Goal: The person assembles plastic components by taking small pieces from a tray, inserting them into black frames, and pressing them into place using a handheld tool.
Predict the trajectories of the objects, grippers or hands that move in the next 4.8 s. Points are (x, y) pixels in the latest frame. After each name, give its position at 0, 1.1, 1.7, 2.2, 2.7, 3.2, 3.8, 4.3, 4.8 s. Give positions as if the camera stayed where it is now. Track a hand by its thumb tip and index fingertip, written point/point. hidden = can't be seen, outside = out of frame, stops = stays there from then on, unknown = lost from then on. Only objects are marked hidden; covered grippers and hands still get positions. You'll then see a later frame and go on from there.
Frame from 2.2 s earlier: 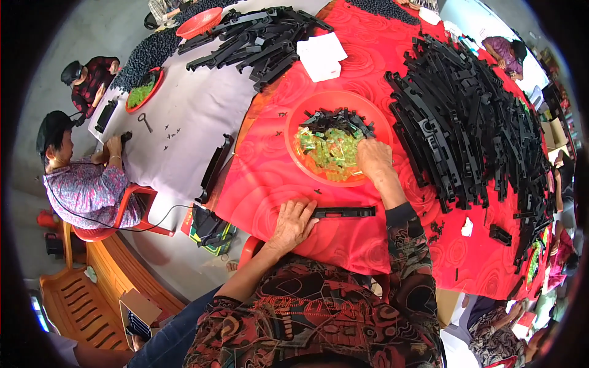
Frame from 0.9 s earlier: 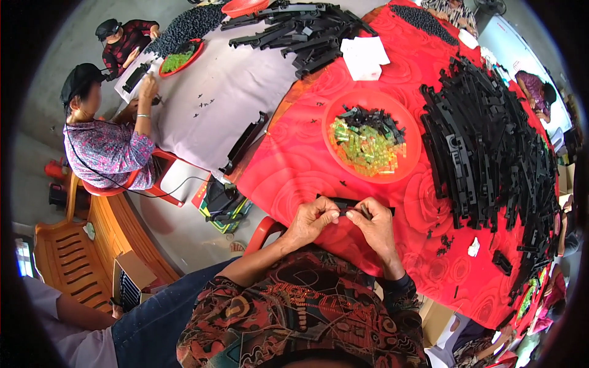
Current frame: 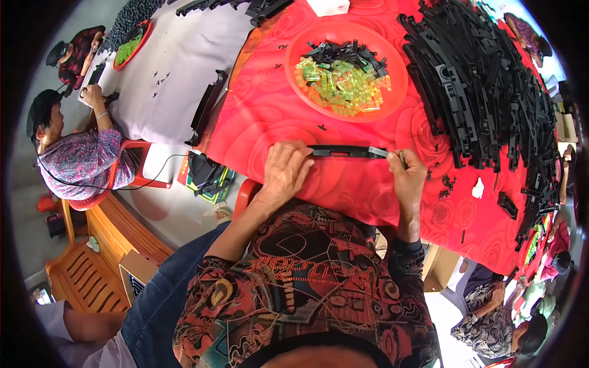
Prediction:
long black plastic frame: (338, 151) (332, 151) (332, 151) (328, 150) (323, 149) (331, 154) stops
thin metal hand tool: (402, 160) hidden hidden (347, 144) (375, 152) (350, 161) (343, 166) (361, 159) (362, 157)
small flat black plastic clip: (377, 152) hidden hidden (399, 150) stops
small yellow-green level vial: hidden hidden (342, 91) (324, 146) (351, 144) (337, 156) hidden hidden hidden
left hand: (309, 163)/(308, 150) (320, 165)/(314, 141) (309, 149)/(307, 137) (313, 149)/(314, 147) (305, 154)/(300, 143) (314, 167)/(314, 156) (323, 167)/(327, 157) stops
right hand: (388, 153)/(393, 162) (341, 98)/(340, 92) (343, 98)/(344, 96) (330, 149)/(333, 141) (363, 148)/(366, 143) (350, 161)/(348, 155) (344, 168)/(341, 156) (359, 160)/(358, 151) (358, 158)/(357, 152)

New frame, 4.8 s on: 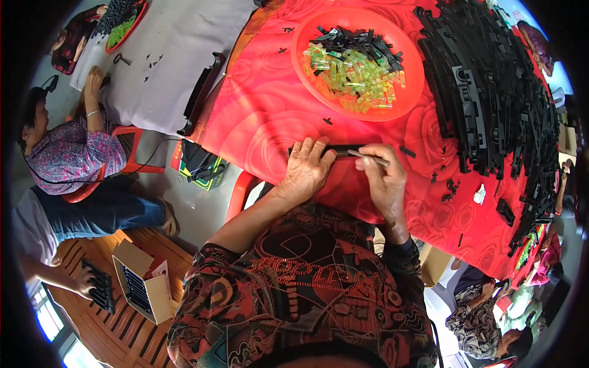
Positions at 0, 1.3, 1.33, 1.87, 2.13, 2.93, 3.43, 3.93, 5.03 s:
long black plastic frame: (340, 150) (340, 146) (339, 147) (340, 148) (339, 148) (341, 151) (341, 151) (327, 150) (333, 156)
thin metal hand tool: (370, 157) (358, 152) (357, 152) (397, 152) (411, 152) (382, 174) (379, 168) (399, 159) (360, 154)
small flat black plastic clip: (408, 152) (408, 152) (408, 152) (406, 149) (403, 148) (363, 166) (352, 167) (372, 151) (340, 160)
left hand: (328, 161)/(329, 152) (325, 161)/(330, 153) (325, 160)/(329, 152) (332, 159)/(337, 148) (331, 160)/(338, 150) (349, 170)/(346, 159) (346, 174)/(345, 173) (303, 150)/(299, 137) (321, 163)/(315, 147)
right hand: (365, 158)/(365, 151) (354, 150)/(358, 150) (353, 150)/(357, 149) (415, 158)/(416, 156) (406, 154)/(412, 145) (370, 171)/(374, 166) (358, 171)/(364, 170) (379, 156)/(383, 162) (351, 159)/(362, 157)

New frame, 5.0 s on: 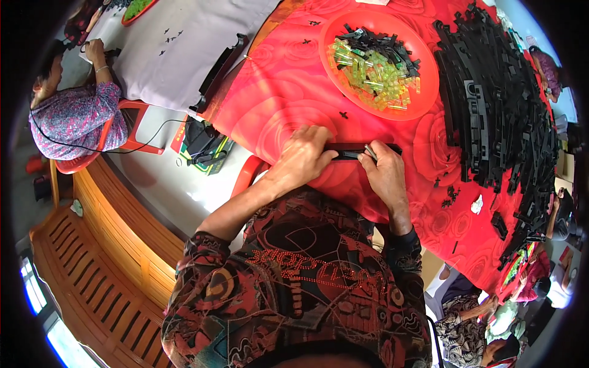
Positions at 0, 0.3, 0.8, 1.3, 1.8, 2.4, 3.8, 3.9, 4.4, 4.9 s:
long black plastic frame: (344, 151) (353, 151) (356, 150) (358, 147) (358, 148) (357, 147) (344, 142) (341, 147) (324, 147) (327, 146)
thin metal hand tool: (371, 152) (371, 154) (374, 156) (373, 153) (373, 155) (375, 160) (394, 172) (395, 173) (372, 167) (359, 155)
left hand: (332, 156)/(328, 139) (342, 155)/(339, 138) (344, 156)/(337, 140) (346, 155)/(340, 141) (347, 157)/(341, 143) (347, 154)/(336, 142) (338, 148)/(327, 141) (336, 151)/(325, 143) (323, 150)/(308, 141) (326, 151)/(309, 140)
right hand: (361, 155)/(372, 155) (362, 157)/(372, 156) (365, 157)/(375, 158) (364, 153)/(376, 152) (364, 153)/(374, 153) (369, 159)/(372, 153) (394, 156)/(390, 154) (406, 159)/(397, 156) (369, 163)/(370, 163) (357, 154)/(356, 151)

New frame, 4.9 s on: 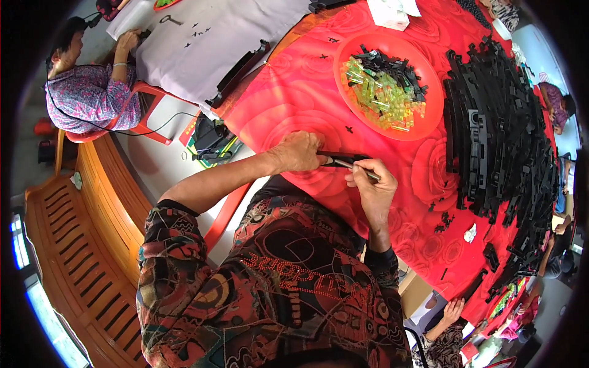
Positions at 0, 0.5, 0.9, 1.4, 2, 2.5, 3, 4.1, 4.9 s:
long black plastic frame: (329, 158) (328, 158) (329, 158) (330, 159) (330, 160) (334, 162) (342, 159) stops
thin metal hand tool: (359, 169) (351, 167) (349, 166) (345, 165) (343, 164) (377, 173) (381, 173) (361, 167) (357, 167)
left hand: (328, 163)/(314, 150) (330, 162)/(320, 152) (330, 163)/(320, 152) (328, 164)/(319, 155) (328, 165)/(316, 158) (338, 167)/(329, 153) (344, 159)/(345, 140) (331, 175)/(345, 161) (335, 178)/(347, 164)
right hand: (357, 169)/(356, 165) (356, 169)/(359, 168) (352, 169)/(359, 167) (348, 166)/(357, 164) (346, 165)/(356, 163) (379, 177)/(384, 178) (386, 178)/(385, 173) (364, 169)/(371, 168) (367, 173)/(367, 166)

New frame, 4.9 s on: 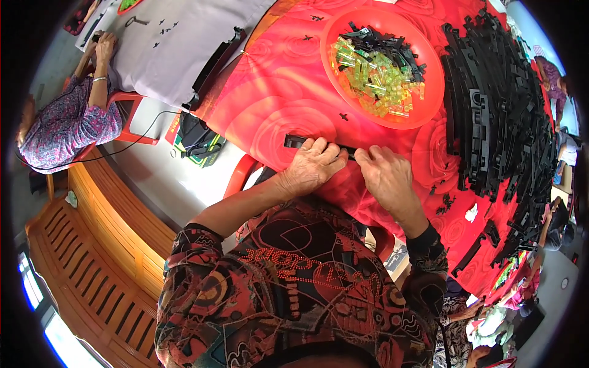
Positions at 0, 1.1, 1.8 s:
thin metal hand tool: (354, 156) (360, 154) (377, 162)
right hand: (365, 162)/(364, 155) (364, 155)/(371, 152) (381, 165)/(390, 163)

